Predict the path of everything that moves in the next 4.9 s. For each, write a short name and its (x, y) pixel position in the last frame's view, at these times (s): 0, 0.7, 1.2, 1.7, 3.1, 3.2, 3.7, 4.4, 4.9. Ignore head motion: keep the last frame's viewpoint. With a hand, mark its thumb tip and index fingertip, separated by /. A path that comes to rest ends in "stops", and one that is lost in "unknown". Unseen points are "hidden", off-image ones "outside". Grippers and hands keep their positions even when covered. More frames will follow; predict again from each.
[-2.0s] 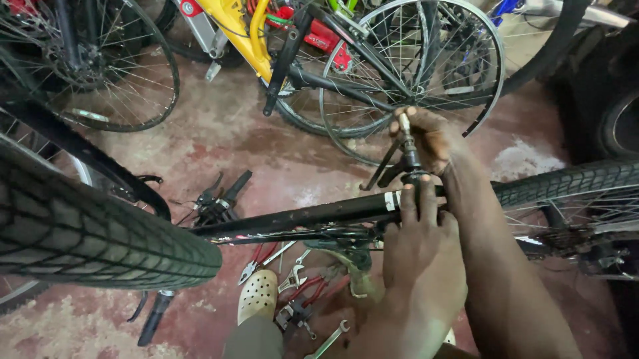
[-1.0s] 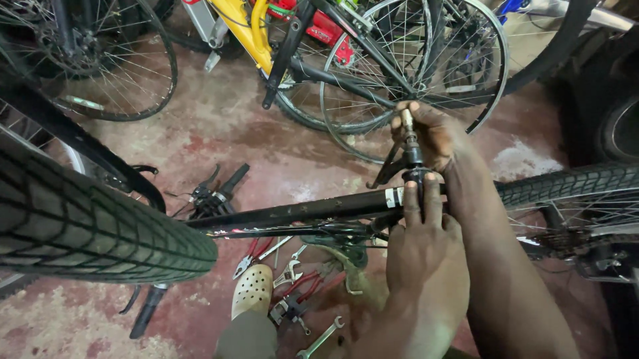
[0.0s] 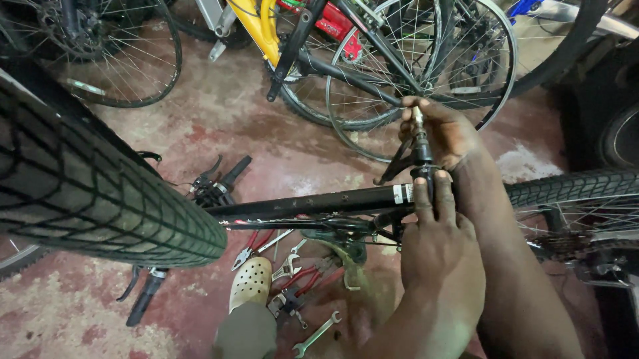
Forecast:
left hand: (458, 228)/(454, 213) (449, 230)/(448, 213) (453, 205)/(460, 195) (450, 218)/(452, 194) (448, 221)/(452, 204) (447, 221)/(452, 204) (448, 219)/(453, 202) (447, 220)/(454, 201) (449, 215)/(451, 206)
right hand: (419, 101)/(407, 98) (417, 101)/(409, 100) (419, 103)/(411, 100) (416, 101)/(412, 99) (420, 107)/(412, 104) (417, 104)/(413, 102) (415, 96)/(412, 117) (421, 101)/(417, 106) (419, 102)/(415, 102)

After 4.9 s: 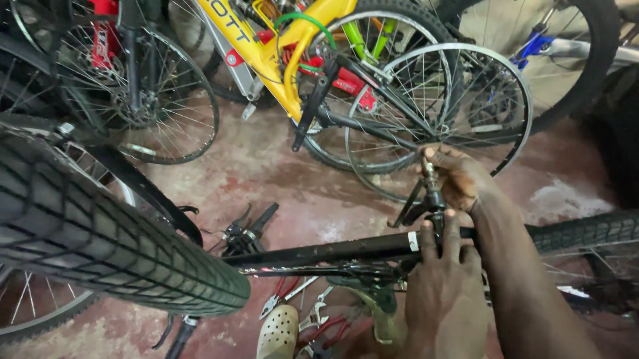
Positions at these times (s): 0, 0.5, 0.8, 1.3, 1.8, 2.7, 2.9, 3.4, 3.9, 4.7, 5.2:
left hand: (466, 263)/(468, 253) (469, 261)/(466, 248) (468, 261)/(467, 249) (460, 252)/(465, 248) (472, 268)/(470, 227) (469, 223)/(438, 195) (455, 197)/(430, 188) (454, 175)/(439, 202) (455, 167)/(439, 195) (433, 158)/(428, 166) (450, 154)/(442, 154)
right hand: (427, 153)/(424, 153) (425, 154)/(414, 152) (425, 150)/(421, 153) (431, 149)/(422, 154) (434, 142)/(412, 175) (429, 161)/(419, 140) (429, 154)/(414, 138) (420, 154)/(409, 152) (422, 151)/(410, 156) (432, 141)/(426, 148) (485, 215)/(481, 214)

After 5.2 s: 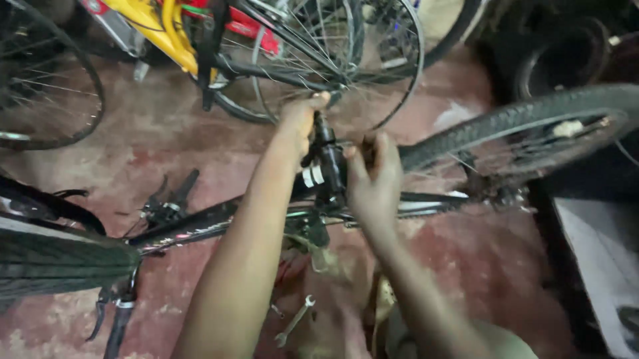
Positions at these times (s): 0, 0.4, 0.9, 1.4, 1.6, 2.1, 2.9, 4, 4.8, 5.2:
left hand: (336, 96)/(332, 97) (326, 100)/(332, 105) (323, 97)/(334, 105) (318, 101)/(331, 113) (327, 94)/(331, 110) (330, 96)/(333, 110) (325, 101)/(328, 106) (328, 94)/(332, 107) (326, 99)/(330, 102) (324, 101)/(332, 103)
right hand: (353, 147)/(350, 147) (326, 219)/(327, 203) (343, 195)/(356, 181) (333, 199)/(356, 188) (332, 201)/(355, 185) (330, 199)/(355, 188) (329, 200)/(351, 189) (331, 201)/(351, 183) (329, 198)/(351, 185) (327, 195)/(350, 186)

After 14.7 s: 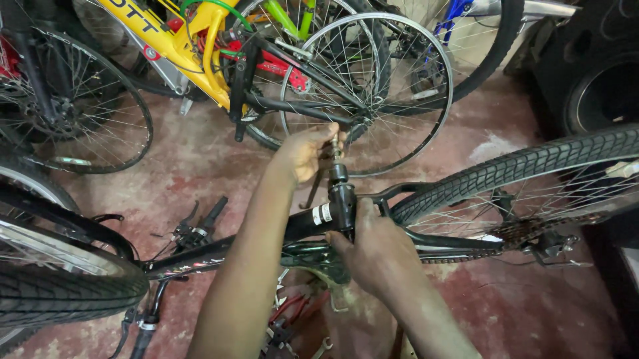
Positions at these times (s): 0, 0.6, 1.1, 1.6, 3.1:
left hand: (337, 127)/(339, 129) (338, 127)/(346, 126) (337, 125)/(341, 129) (338, 128)/(345, 130) (326, 223)/(324, 186)
right hand: (330, 234)/(360, 219) (331, 233)/(359, 222) (330, 234)/(360, 221) (331, 234)/(358, 222) (373, 211)/(346, 187)

